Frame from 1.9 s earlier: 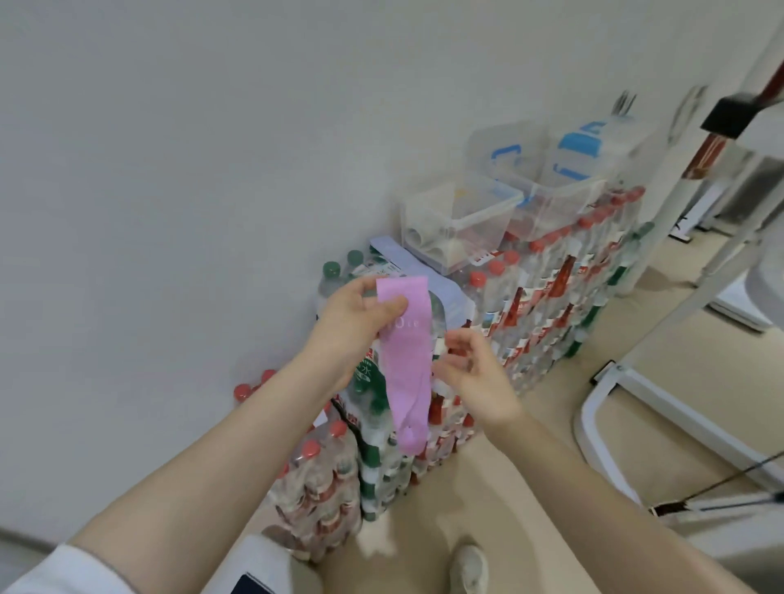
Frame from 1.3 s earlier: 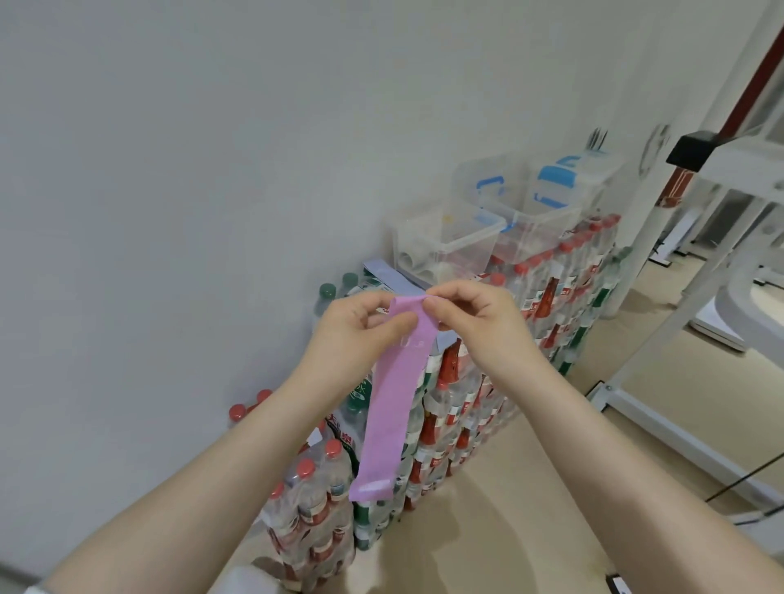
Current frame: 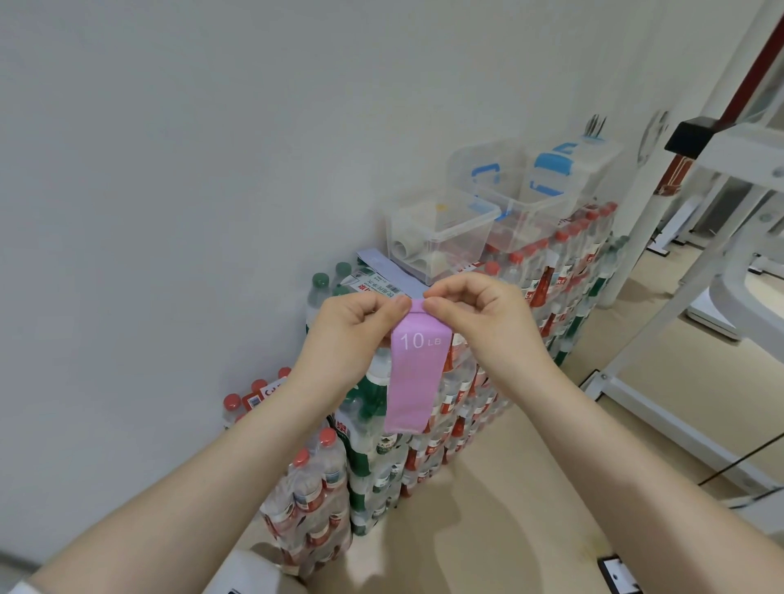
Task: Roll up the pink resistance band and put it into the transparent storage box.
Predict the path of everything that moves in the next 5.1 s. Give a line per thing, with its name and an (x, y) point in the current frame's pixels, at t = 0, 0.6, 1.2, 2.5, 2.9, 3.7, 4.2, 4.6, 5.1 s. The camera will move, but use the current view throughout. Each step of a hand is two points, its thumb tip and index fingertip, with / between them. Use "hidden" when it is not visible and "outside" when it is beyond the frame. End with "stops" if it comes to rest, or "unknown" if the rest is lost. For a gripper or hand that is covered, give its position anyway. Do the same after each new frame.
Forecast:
pink resistance band: (416, 365) (401, 380) (399, 390) (412, 368) (395, 389) (408, 393) (399, 392) (391, 375) (400, 367)
left hand: (406, 295)/(412, 325) (398, 300)/(406, 307) (402, 316)/(404, 312) (396, 312)/(398, 308) (395, 319)/(395, 314) (391, 332)/(393, 322) (392, 335)/(396, 324) (391, 333)/(393, 333) (389, 319)/(393, 335)
right hand: (421, 301)/(423, 297) (417, 304)/(418, 306) (413, 319)/(416, 310) (412, 313)/(412, 308) (408, 314)/(407, 317) (407, 327)/(404, 329) (405, 330)/(402, 331) stops

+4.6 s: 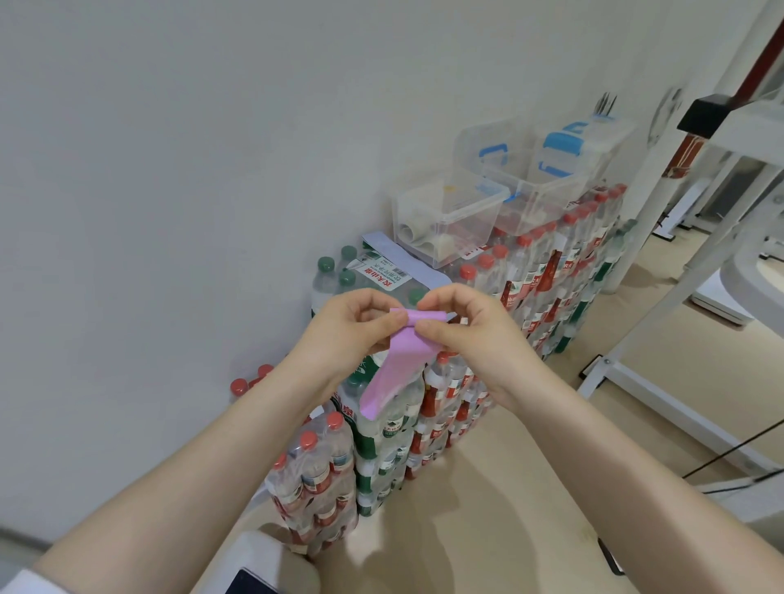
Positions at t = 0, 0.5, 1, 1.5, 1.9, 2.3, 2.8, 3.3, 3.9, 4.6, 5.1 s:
pink resistance band: (404, 358) (413, 349) (410, 349) (420, 352) (422, 350) (429, 343) (427, 348) (425, 348) (417, 357) (423, 332) (450, 306)
left hand: (404, 315)/(406, 315) (402, 301)/(406, 317) (403, 307)/(400, 302) (403, 324)/(405, 310) (406, 321)/(406, 318) (418, 368)/(420, 310) (428, 370)/(440, 304) (425, 373)/(425, 301) (414, 366)/(426, 309) (419, 336)/(401, 323) (438, 312)/(433, 304)
right hand: (414, 321)/(416, 308) (418, 317)/(415, 307) (415, 317)/(413, 312) (423, 313)/(411, 315) (417, 319)/(417, 303) (420, 326)/(422, 308) (421, 330)/(417, 314) (425, 344)/(426, 335) (401, 346)/(408, 341) (427, 315)/(424, 315) (448, 317)/(464, 275)

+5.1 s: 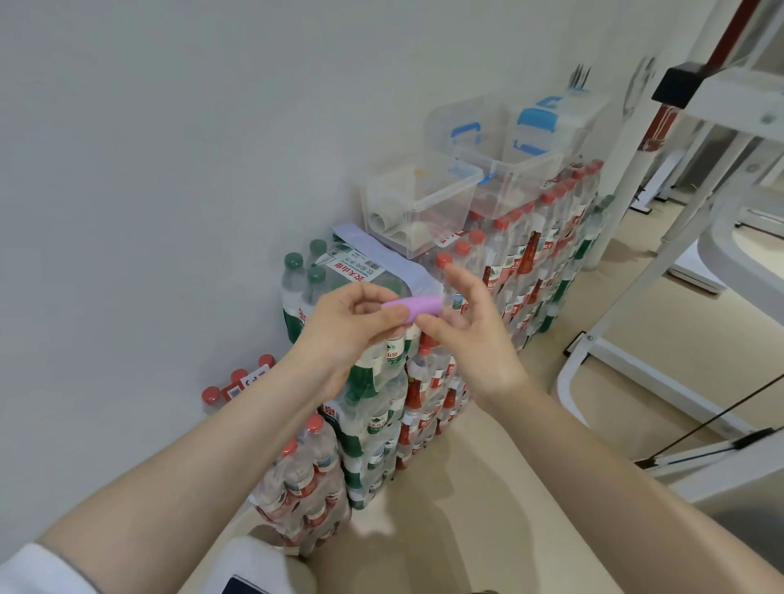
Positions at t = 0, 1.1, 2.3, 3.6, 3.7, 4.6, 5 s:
pink resistance band: (413, 309) (563, 134) (451, 208) (451, 196) stops
clear box lid with blue handle: (468, 137) (468, 137) (468, 137) (475, 117) (487, 109) (507, 142) (499, 149)
left hand: (405, 311)/(399, 303) (572, 135)/(569, 132) (530, 154)/(502, 167) (524, 158)/(501, 158) (525, 150)/(510, 138) (511, 169)/(514, 143) (504, 181)/(501, 161)
right hand: (416, 316)/(432, 269) (581, 120)/(584, 105) (465, 185)/(452, 193) (482, 89)/(471, 82) (502, 87)/(489, 81) (538, 171)/(538, 149) (535, 172)/(526, 156)

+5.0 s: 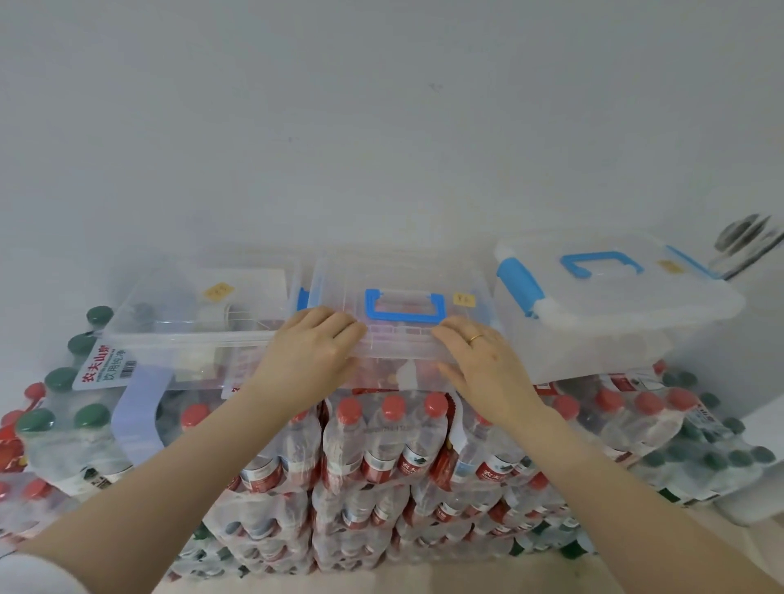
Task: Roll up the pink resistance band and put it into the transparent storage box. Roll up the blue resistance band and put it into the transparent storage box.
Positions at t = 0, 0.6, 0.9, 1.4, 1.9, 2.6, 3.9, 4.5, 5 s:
clear box lid with blue handle: (403, 303) (393, 305) (395, 306) (399, 303) (410, 308) (406, 305) (376, 300) stops
frosted white box lid with blue handle: (609, 276) (609, 276) (609, 276) (609, 276) (609, 276) (609, 276) (593, 281) stops
left hand: (351, 357)/(355, 327) (391, 357)/(395, 341) (391, 360)/(400, 339) (360, 333)/(363, 307) (329, 306)/(323, 317) (375, 333)/(362, 300) (536, 257)/(503, 242) (526, 259)/(503, 251) (497, 276)/(494, 248)
right hand: (436, 367)/(437, 335) (478, 316)/(480, 313) (487, 315)/(489, 292) (401, 366)/(401, 336) (409, 361)/(406, 336) (424, 351)/(430, 320) (688, 253)/(675, 246) (681, 249)/(679, 267) (693, 267)/(684, 280)

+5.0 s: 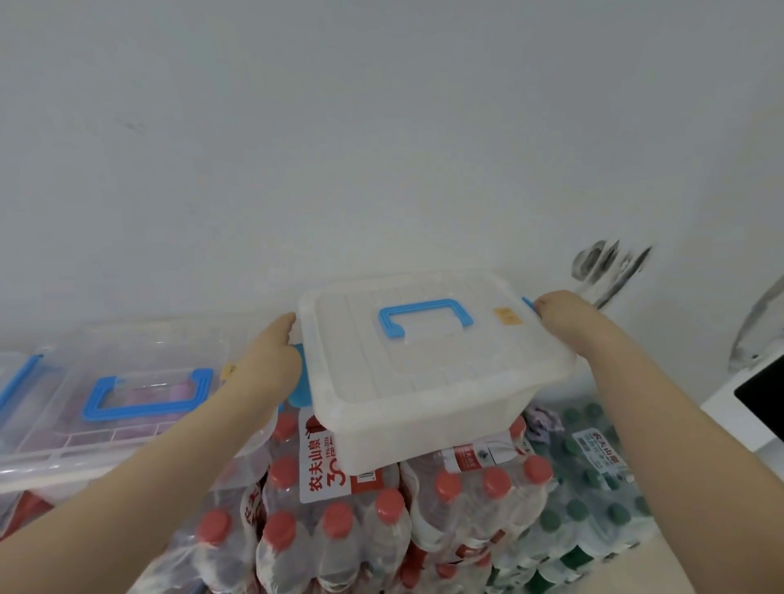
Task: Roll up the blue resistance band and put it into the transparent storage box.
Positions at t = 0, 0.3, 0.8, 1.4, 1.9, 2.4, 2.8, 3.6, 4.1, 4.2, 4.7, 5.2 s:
frosted white box lid with blue handle: (429, 337) (416, 344) (412, 346) (398, 275) (395, 328) (397, 323) (373, 341) hidden hidden hidden hidden hidden
left hand: (287, 348)/(296, 309) (336, 320)/(336, 297) (358, 424)/(296, 319) (368, 432)/(381, 402) (359, 455)/(370, 434) (362, 451)/(367, 427) (234, 381)/(250, 370) outside outside outside outside outside
right hand: (540, 307)/(538, 321) (443, 344)/(445, 341) (413, 391)/(423, 370) (413, 235)/(417, 219) (369, 278)/(369, 267) (416, 267)/(382, 249) (293, 279)/(285, 263) outside outside outside outside outside

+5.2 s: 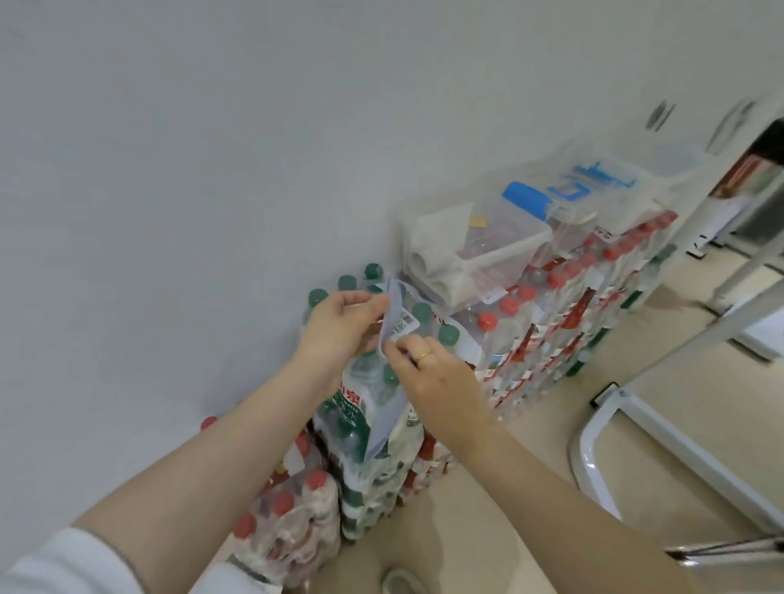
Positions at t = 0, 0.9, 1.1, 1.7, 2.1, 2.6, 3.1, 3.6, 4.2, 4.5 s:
pale blue resistance band: (387, 361) (477, 416) (541, 418) (617, 491) (682, 562) (740, 592) outside outside outside outside
left hand: (386, 298)/(378, 299) (495, 405)/(496, 385) (557, 416)/(570, 409) (678, 431)/(707, 429) (748, 489)/outside outside outside outside outside outside
right hand: (419, 365)/(393, 351) (516, 456)/(523, 447) (606, 402)/(605, 380) (718, 433)/(749, 452) outside outside outside outside outside outside

